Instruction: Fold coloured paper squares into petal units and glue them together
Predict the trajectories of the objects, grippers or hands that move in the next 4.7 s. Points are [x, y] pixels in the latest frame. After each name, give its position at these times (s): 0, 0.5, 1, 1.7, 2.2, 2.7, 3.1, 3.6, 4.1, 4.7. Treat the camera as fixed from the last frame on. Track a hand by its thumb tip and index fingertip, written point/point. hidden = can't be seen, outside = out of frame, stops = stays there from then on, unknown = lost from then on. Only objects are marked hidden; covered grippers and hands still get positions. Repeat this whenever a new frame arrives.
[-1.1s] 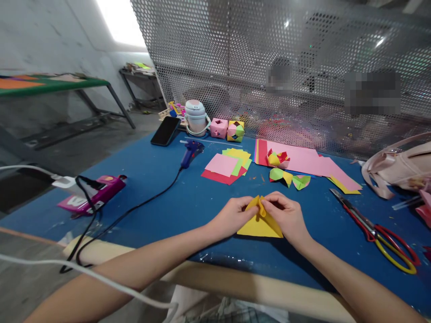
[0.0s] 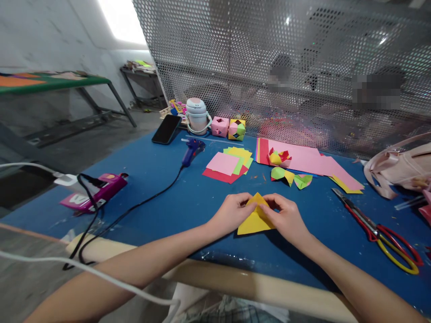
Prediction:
left hand: [257, 204]/[254, 212] [256, 205]/[253, 213] [257, 209]/[252, 216] [251, 210]/[260, 211] [257, 213]/[261, 210] [259, 211]/[261, 208] [261, 203]/[262, 211] [259, 209]/[258, 214] [257, 211]/[259, 216] [254, 206]/[260, 208]
right hand: [263, 205]/[260, 205] [265, 207]/[260, 206] [261, 208]/[258, 208] [267, 211]/[258, 213] [266, 215]/[256, 213] [265, 212]/[257, 209] [265, 208]/[260, 208] [262, 209]/[260, 210] [262, 206]/[260, 212] [264, 208]/[261, 209]

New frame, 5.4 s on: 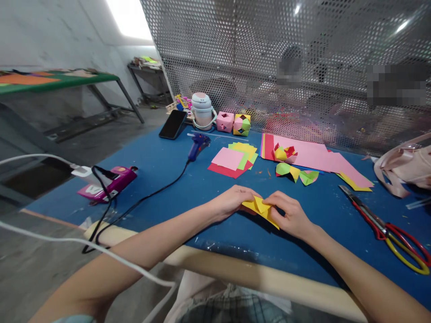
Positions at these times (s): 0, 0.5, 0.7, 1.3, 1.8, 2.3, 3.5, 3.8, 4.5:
yellow folded paper square: [260, 209] [260, 211] [261, 213] [261, 211] [257, 212] [255, 211] [257, 218] stops
left hand: [255, 200]/[264, 201] [251, 206]/[265, 202] [256, 210]/[266, 202] [257, 203]/[263, 201] [258, 201]/[258, 205] [260, 201]/[259, 204] [259, 207]/[258, 214] [258, 206]/[259, 211] [250, 211]/[263, 214]
right hand: [272, 208]/[261, 205] [269, 205]/[262, 204] [268, 204]/[264, 199] [265, 201]/[266, 202] [261, 204]/[261, 204] [262, 204]/[261, 202] [262, 207]/[260, 210] stops

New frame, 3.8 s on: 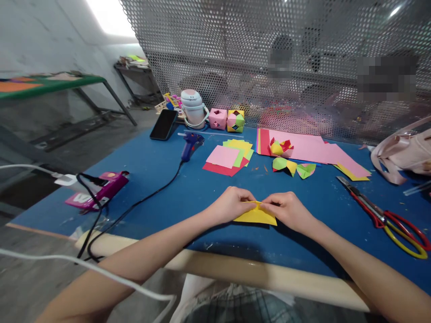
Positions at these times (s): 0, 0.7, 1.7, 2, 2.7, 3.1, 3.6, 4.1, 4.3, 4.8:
yellow folded paper square: [256, 215] [255, 216] [253, 219] [255, 216] [258, 201] [258, 198] [258, 200] stops
left hand: [255, 203]/[257, 208] [247, 208]/[261, 211] [253, 207]/[254, 209] [252, 203]/[252, 205] [253, 197]/[251, 195] [252, 197]/[249, 194] [256, 198]/[260, 195] [258, 197]/[258, 200] stops
right hand: [262, 204]/[260, 210] [260, 205]/[258, 210] [261, 204]/[258, 210] [262, 199]/[258, 204] [261, 194]/[264, 181] [262, 193]/[265, 187] [260, 194]/[261, 192] [261, 196]/[261, 197] [266, 187]/[266, 191] [265, 197]/[261, 199]

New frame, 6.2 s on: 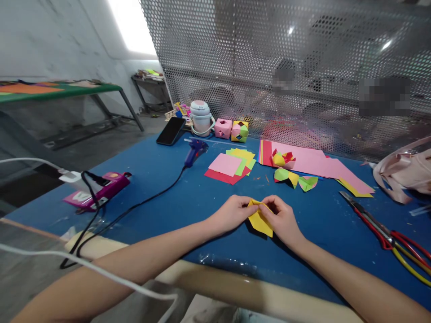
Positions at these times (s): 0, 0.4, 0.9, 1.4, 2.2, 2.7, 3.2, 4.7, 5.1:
yellow folded paper square: [260, 219] [260, 221] [260, 226] [259, 209] [259, 218] [259, 206] stops
left hand: [259, 208]/[260, 215] [258, 207]/[257, 216] [258, 212]/[255, 222] [254, 199]/[255, 207] [254, 206]/[255, 210] [254, 204]/[254, 205] [259, 210]/[259, 207] [255, 205]/[254, 211] [255, 207]/[259, 208]
right hand: [260, 206]/[262, 208] [262, 204]/[259, 208] [259, 207]/[258, 211] [263, 200]/[262, 207] [258, 207]/[254, 207] [262, 203]/[260, 195] [263, 204]/[263, 204] [264, 204]/[261, 204] [267, 201]/[266, 206]

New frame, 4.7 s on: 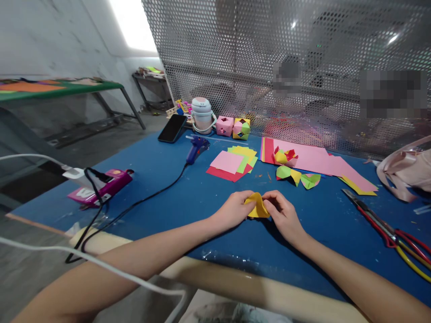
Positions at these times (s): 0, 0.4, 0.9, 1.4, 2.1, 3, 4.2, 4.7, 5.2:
left hand: [257, 202]/[257, 208] [257, 204]/[261, 205] [260, 202]/[262, 207] [260, 200]/[262, 206] [260, 201]/[261, 208] [260, 202]/[263, 207] [263, 208]/[266, 211] [267, 208]/[266, 213] [266, 209]/[267, 214]
right hand: [267, 201]/[263, 201] [269, 199]/[268, 203] [267, 205]/[269, 208] [272, 197]/[261, 201] [264, 200]/[259, 202] [265, 202]/[257, 194] [264, 203]/[257, 202] stops

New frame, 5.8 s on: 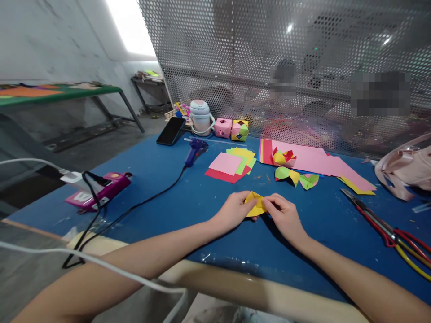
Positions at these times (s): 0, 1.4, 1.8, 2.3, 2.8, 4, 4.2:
left hand: [262, 200]/[261, 205] [260, 200]/[257, 209] [258, 199]/[258, 209] [260, 200]/[263, 203] [256, 195]/[259, 201] [252, 200]/[250, 199] [257, 201]/[256, 198]

